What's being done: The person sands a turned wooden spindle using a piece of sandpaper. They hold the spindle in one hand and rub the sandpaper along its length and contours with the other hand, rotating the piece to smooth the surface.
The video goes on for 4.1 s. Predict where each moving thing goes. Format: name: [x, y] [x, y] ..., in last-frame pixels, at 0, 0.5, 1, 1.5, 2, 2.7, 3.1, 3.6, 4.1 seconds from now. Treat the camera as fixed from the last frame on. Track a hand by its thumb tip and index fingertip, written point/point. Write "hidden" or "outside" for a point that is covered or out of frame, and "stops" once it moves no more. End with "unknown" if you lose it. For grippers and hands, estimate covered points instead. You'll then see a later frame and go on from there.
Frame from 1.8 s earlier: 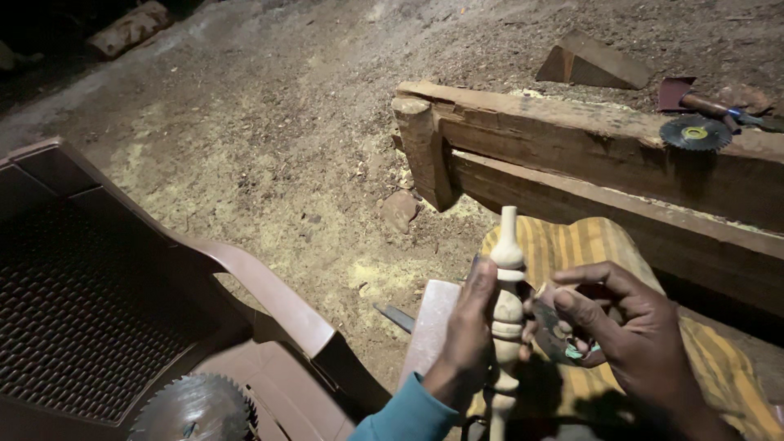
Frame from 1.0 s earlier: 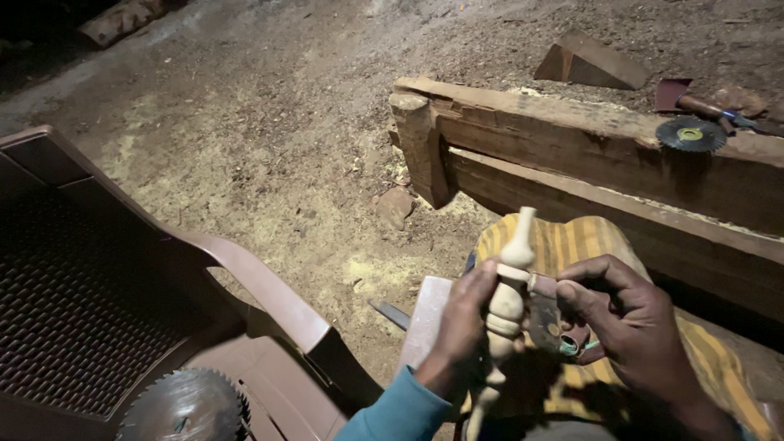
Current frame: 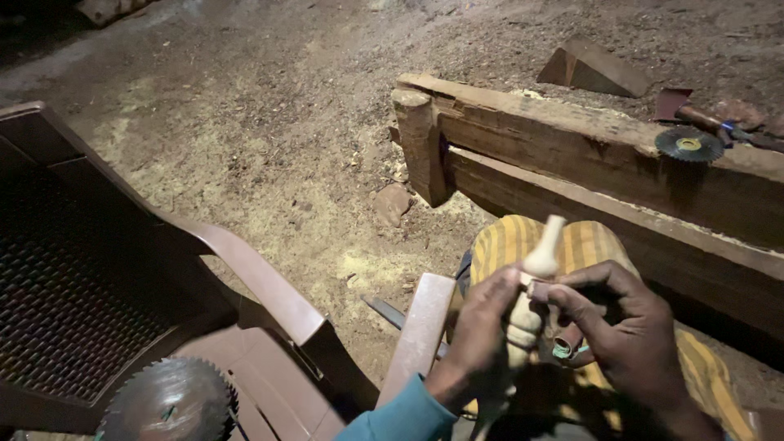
turned wooden spindle: [521, 334] [522, 339] [524, 342] [518, 337] [514, 332] [518, 338] [510, 334] [498, 333] [499, 329]
small folded piece of sandpaper: [540, 292] [534, 295] [534, 297] [535, 294] [540, 290] [531, 294] [539, 290] [615, 246] [567, 257]
left hand: [508, 271]/[542, 270] [514, 274]/[544, 285] [514, 278]/[545, 291] [505, 276]/[535, 285] [501, 267]/[536, 272] [506, 272]/[537, 286] [495, 270]/[534, 275] [481, 274]/[512, 286] [497, 274]/[520, 285]
right hand: [559, 295]/[559, 290] [552, 300]/[556, 293] [555, 298]/[559, 292] [558, 295]/[563, 288] [561, 298]/[566, 290] [551, 297]/[557, 288] [558, 295]/[564, 288] [631, 248]/[619, 243] [578, 267]/[567, 257]

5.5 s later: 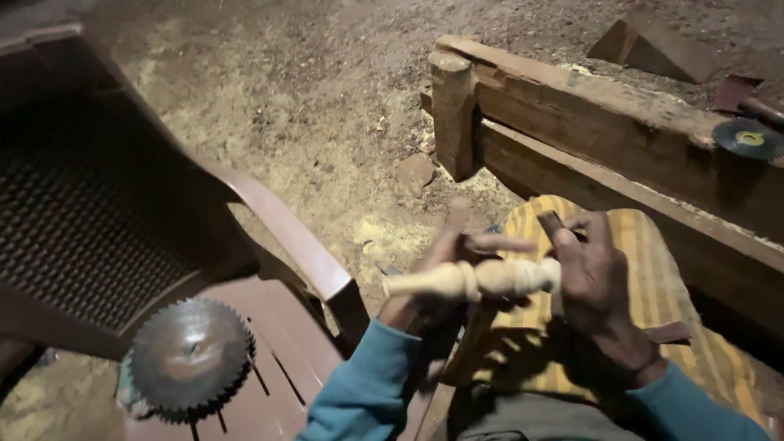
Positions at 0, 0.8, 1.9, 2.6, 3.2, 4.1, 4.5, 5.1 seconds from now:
turned wooden spindle: [500, 278] [486, 246] [510, 236] [496, 263] [493, 272] [519, 272] [513, 271] [512, 270]
small folded piece of sandpaper: [551, 225] [591, 239] [603, 258] [543, 302] [535, 307] [548, 290] [536, 288] [548, 304]
left hand: [456, 207]/[530, 255] [434, 191]/[462, 210] [445, 172]/[478, 206] [435, 201]/[473, 251] [436, 201]/[467, 253] [501, 216]/[500, 254] [472, 205]/[493, 258] [484, 205]/[490, 253]
right hand: [562, 233]/[565, 231] [600, 242]/[588, 231] [606, 260]/[590, 259] [539, 282]/[544, 290] [532, 282]/[541, 289] [543, 277]/[547, 282] [540, 275]/[549, 283] [541, 289]/[550, 294]

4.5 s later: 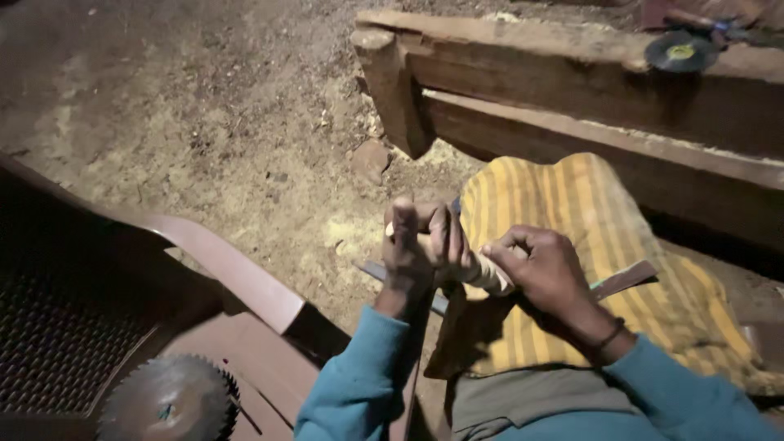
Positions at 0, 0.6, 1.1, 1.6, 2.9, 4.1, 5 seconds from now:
turned wooden spindle: [456, 262] [458, 258] [449, 264] [440, 261] [439, 263] [446, 254] [445, 238]
small folded piece of sandpaper: [495, 265] [510, 278] [499, 275] [511, 282] [500, 289] [504, 284] [494, 253]
left hand: [396, 204]/[436, 251] [414, 197]/[433, 245] [426, 194]/[437, 238] [420, 200]/[432, 235] [416, 205]/[440, 243] [401, 191]/[447, 224] [369, 188]/[432, 219]
right hand: [495, 251]/[507, 255] [499, 265]/[510, 266] [491, 256]/[499, 266] [500, 267]/[505, 273] [496, 266]/[500, 271] [502, 257]/[499, 260] [495, 240]/[493, 239]

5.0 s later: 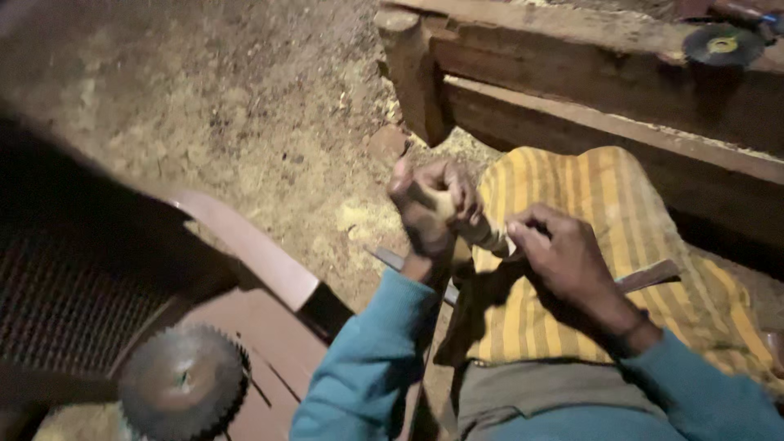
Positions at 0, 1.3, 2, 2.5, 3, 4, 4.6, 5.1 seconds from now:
turned wooden spindle: [466, 222] [475, 224] [468, 228] [478, 229] [476, 232] [477, 235] [471, 222] [463, 225]
small folded piece of sandpaper: [513, 241] [533, 238] [529, 262] [521, 237] [528, 256] [520, 245] stops
left hand: [392, 168]/[453, 202] [390, 173]/[455, 202] [372, 188]/[445, 227] [395, 180]/[453, 227] [395, 178]/[455, 230] [404, 180]/[449, 238] [391, 163]/[451, 214] [383, 164]/[435, 186]
right hand: [515, 228]/[513, 228] [531, 224]/[534, 222] [525, 243]/[540, 266] [517, 227]/[534, 243] [521, 234]/[539, 249] [513, 228]/[528, 244] stops

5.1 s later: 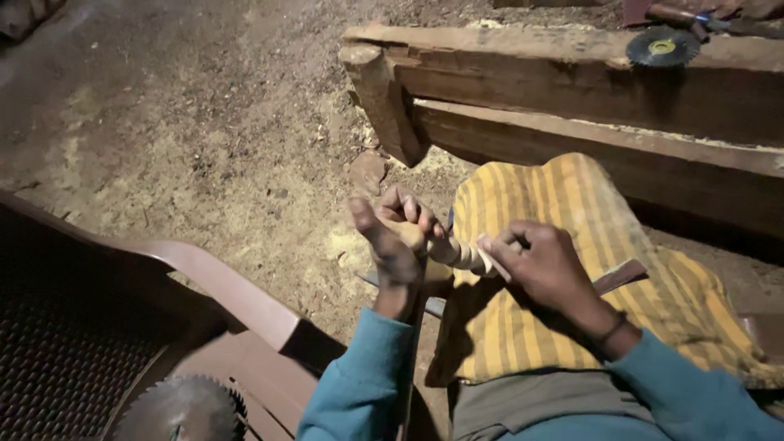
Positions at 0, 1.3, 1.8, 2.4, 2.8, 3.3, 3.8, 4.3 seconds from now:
small folded piece of sandpaper: [494, 258] [491, 237] [489, 276] [482, 265] [483, 272] [499, 276] [485, 262] [492, 274]
left hand: [352, 197]/[406, 211] [354, 201]/[400, 222] [343, 209]/[407, 234] [354, 205]/[408, 239] [370, 217]/[414, 250] [392, 210]/[416, 247] [392, 196]/[422, 224] [392, 195]/[418, 216]
right hand: [487, 244]/[502, 257] [489, 241]/[473, 235] [485, 258]/[470, 245] [472, 242]/[469, 248] [469, 245]/[461, 249] [483, 248]/[469, 245] [478, 239]/[466, 240] [483, 247]/[466, 246]

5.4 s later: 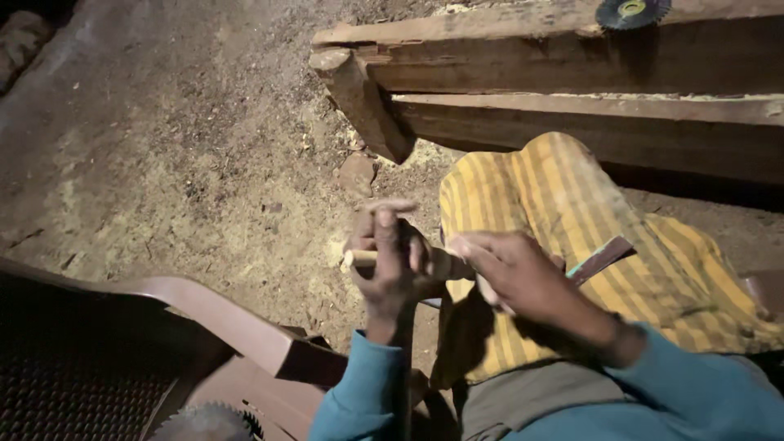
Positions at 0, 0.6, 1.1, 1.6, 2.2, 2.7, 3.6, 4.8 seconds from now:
turned wooden spindle: [424, 262] [428, 253] [424, 259] [426, 255] [427, 246] [408, 251] [421, 239] [423, 257]
small folded piece of sandpaper: [479, 277] [479, 254] [483, 261] [494, 271] [478, 251] [482, 274] [485, 260] [493, 265]
left hand: [388, 209]/[413, 209] [394, 227]/[422, 255] [383, 222]/[416, 253] [381, 214]/[413, 238] [403, 197]/[413, 215] [371, 197]/[388, 211] [403, 194]/[398, 191] [372, 218]/[412, 244]
right hand: [464, 247]/[447, 250] [464, 234]/[450, 227] [468, 235]/[450, 236] [480, 242]/[463, 240] [465, 230]/[450, 235] [466, 247]/[449, 235] [474, 241]/[459, 232] [470, 239]/[457, 238]

